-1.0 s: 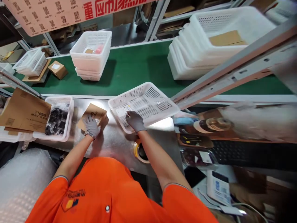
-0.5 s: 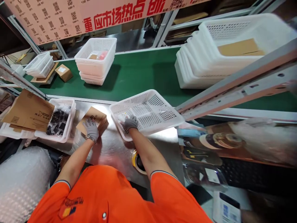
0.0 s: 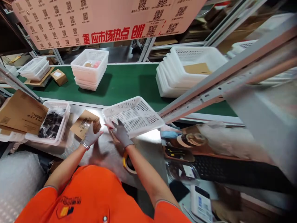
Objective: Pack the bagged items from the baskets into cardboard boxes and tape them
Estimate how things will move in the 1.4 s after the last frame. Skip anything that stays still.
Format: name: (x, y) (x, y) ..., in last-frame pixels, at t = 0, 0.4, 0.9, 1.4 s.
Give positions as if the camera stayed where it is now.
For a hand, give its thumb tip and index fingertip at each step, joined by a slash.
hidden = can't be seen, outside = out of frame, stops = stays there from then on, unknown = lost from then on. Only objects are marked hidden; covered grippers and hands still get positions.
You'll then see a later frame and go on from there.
white shipping label: (109, 123) (98, 129) (86, 128) (81, 125)
left hand: (100, 131)/(94, 122) (97, 131)/(98, 133) (86, 128)/(87, 131) (81, 125)/(84, 127)
right hand: (111, 128)/(110, 122) (101, 136)/(103, 132) unknown

